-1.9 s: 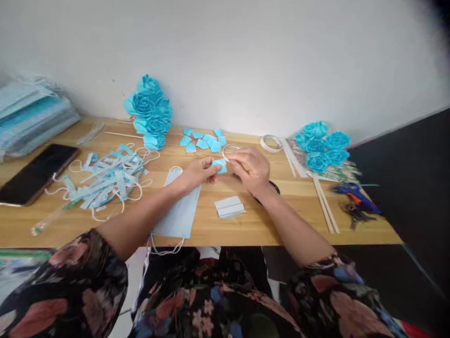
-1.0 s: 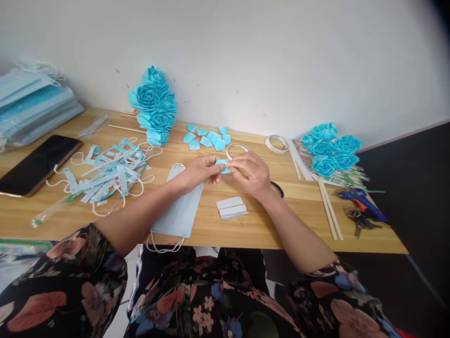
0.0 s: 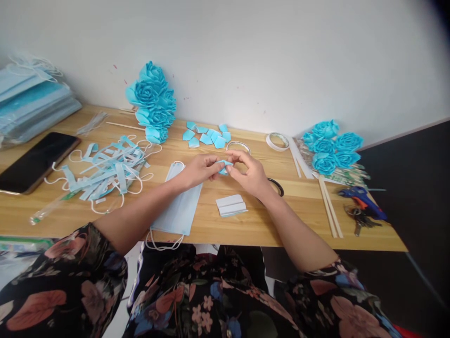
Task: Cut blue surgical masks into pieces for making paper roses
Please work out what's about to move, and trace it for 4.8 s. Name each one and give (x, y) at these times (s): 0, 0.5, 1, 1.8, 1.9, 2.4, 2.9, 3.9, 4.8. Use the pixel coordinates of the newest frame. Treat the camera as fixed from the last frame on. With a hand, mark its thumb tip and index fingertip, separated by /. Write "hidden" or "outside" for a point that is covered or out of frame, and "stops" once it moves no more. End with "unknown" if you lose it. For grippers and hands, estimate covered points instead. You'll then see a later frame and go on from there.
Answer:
small blue folded mask petal: (224, 167) (225, 157) (228, 161) (220, 152) (220, 152) (222, 155) (227, 161) (226, 162) (226, 158)
left hand: (229, 165)/(219, 174) (230, 164)/(220, 167) (229, 161)/(218, 170) (223, 158)/(213, 163) (222, 158)/(213, 164) (224, 160)/(214, 168) (228, 167)/(218, 175) (230, 167)/(217, 175) (227, 161)/(216, 174)
right hand: (227, 166)/(223, 154) (228, 162)/(226, 148) (230, 160)/(227, 149) (241, 172)/(239, 171) (241, 172)/(239, 172) (241, 160)/(237, 160) (239, 159)/(230, 160) (237, 160)/(228, 161) (240, 154)/(233, 146)

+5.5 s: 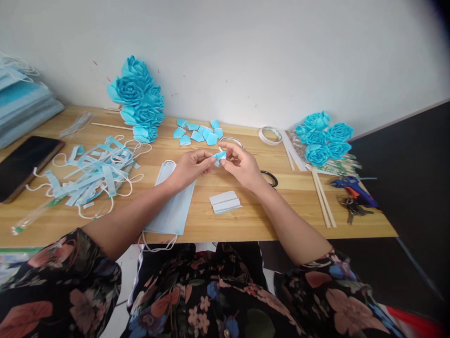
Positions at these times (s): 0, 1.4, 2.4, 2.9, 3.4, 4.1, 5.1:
small blue folded mask petal: (219, 158) (220, 156) (219, 156) (218, 154) (215, 152) (212, 146) (205, 141)
black-handled scissors: (268, 179) (268, 179) (268, 179) (268, 179) (268, 179) (261, 176) (226, 162)
left hand: (219, 159)/(213, 165) (215, 159)/(210, 164) (217, 160)/(211, 167) (216, 160)/(210, 166) (215, 156)/(206, 161) (210, 153)/(206, 161) (208, 147)/(202, 156)
right hand: (221, 161)/(216, 146) (222, 160)/(217, 145) (220, 159)/(215, 147) (222, 156)/(218, 144) (238, 159)/(230, 149) (257, 179)/(255, 163) (221, 168)/(222, 154)

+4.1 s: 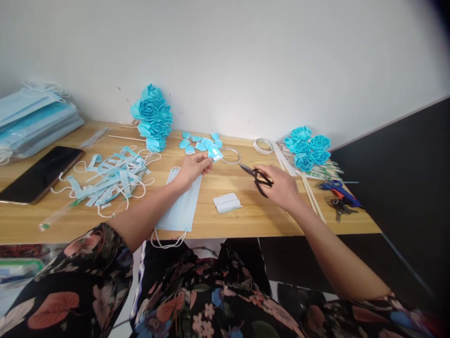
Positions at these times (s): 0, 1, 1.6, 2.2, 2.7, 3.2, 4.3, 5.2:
small blue folded mask petal: (215, 154) (210, 149) (211, 152) (213, 154) (214, 155) (214, 156) (212, 155) (223, 160)
black-handled scissors: (257, 177) (228, 167) (232, 172) (236, 173) (238, 172) (237, 172) (234, 173) (240, 180)
left hand: (214, 160)/(210, 166) (213, 154)/(207, 163) (215, 157)/(210, 164) (219, 157)/(211, 164) (219, 157)/(213, 164) (218, 158)/(212, 164) (217, 156)/(211, 163) (223, 165)/(218, 171)
right hand: (254, 182)/(252, 169) (222, 174)/(223, 161) (222, 178)/(223, 174) (225, 179)/(220, 172) (228, 178)/(220, 170) (227, 179)/(220, 171) (224, 180)/(220, 170) (239, 166)/(232, 157)

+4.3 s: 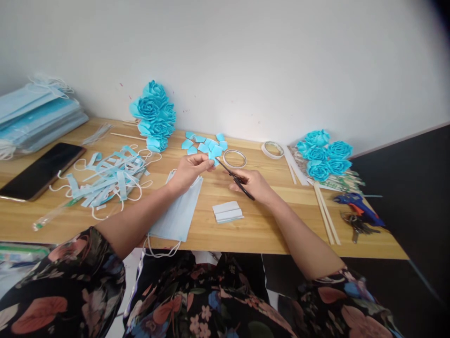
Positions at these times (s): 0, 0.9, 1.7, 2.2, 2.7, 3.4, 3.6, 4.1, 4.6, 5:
small blue folded mask petal: (213, 160) (225, 166) (224, 172) (226, 176) (208, 149) (203, 156) stops
left hand: (218, 161)/(212, 167) (224, 172)/(219, 176) (224, 178)/(216, 180) (225, 177)/(219, 178) (205, 155)/(204, 157) (220, 180)/(220, 180) (220, 180)/(219, 181) (214, 173)/(213, 175) unknown
right hand: (225, 187)/(222, 175) (243, 172)/(236, 162) (228, 178)/(222, 163) (228, 175)/(223, 163) (245, 162)/(241, 153) (243, 167)/(235, 162) (241, 170)/(232, 166) stops

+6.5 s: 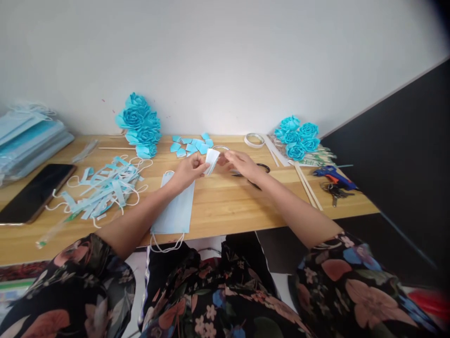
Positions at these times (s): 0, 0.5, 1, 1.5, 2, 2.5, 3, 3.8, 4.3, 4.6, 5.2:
whitish rectangular mask piece: (212, 161) (207, 168) (208, 169) (213, 162) (206, 168) (198, 157) (199, 159) (202, 161) (202, 160) (202, 163) (204, 165)
left hand: (212, 165)/(202, 166) (206, 167)/(203, 158) (207, 168)/(203, 152) (215, 175)/(212, 167) (209, 165)/(205, 172) (197, 151)/(197, 156) (198, 153)/(199, 157) (204, 159)/(201, 151) (205, 159)/(198, 148) (204, 163)/(198, 149) (204, 164)/(200, 147)
right hand: (224, 153)/(217, 159) (210, 165)/(202, 157) (209, 163)/(207, 166) (218, 154)/(214, 157) (210, 163)/(206, 159) (214, 163)/(209, 147) (210, 166)/(204, 165) (212, 162)/(214, 164) (211, 164)/(215, 165) (211, 165)/(214, 166) (208, 170)/(202, 160)

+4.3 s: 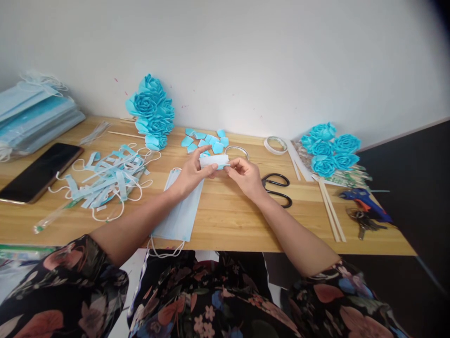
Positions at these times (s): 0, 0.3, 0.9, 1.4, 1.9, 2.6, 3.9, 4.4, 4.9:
whitish rectangular mask piece: (214, 162) (214, 165) (216, 168) (219, 165) (216, 161) (210, 158) (224, 187) stops
black-handled scissors: (271, 187) (271, 187) (271, 187) (271, 187) (271, 187) (271, 187) (281, 179) (318, 176) (305, 139)
thin white tape roll: (237, 154) (237, 154) (237, 154) (237, 154) (237, 154) (237, 154) (237, 154) (249, 159) (219, 136)
left hand: (218, 164)/(212, 147) (216, 166)/(211, 148) (216, 168)/(214, 147) (221, 165)/(218, 170) (215, 162)/(210, 173) (211, 157)/(206, 168) (243, 173)/(244, 176) (243, 166)/(242, 168) (218, 135)/(215, 139)
right hand: (224, 168)/(228, 170) (223, 169)/(227, 170) (219, 174)/(215, 162) (217, 176)/(215, 156) (240, 173)/(231, 164) (254, 165)/(253, 155) (270, 183)/(273, 176) (299, 174)/(295, 170) (281, 149)/(252, 155)

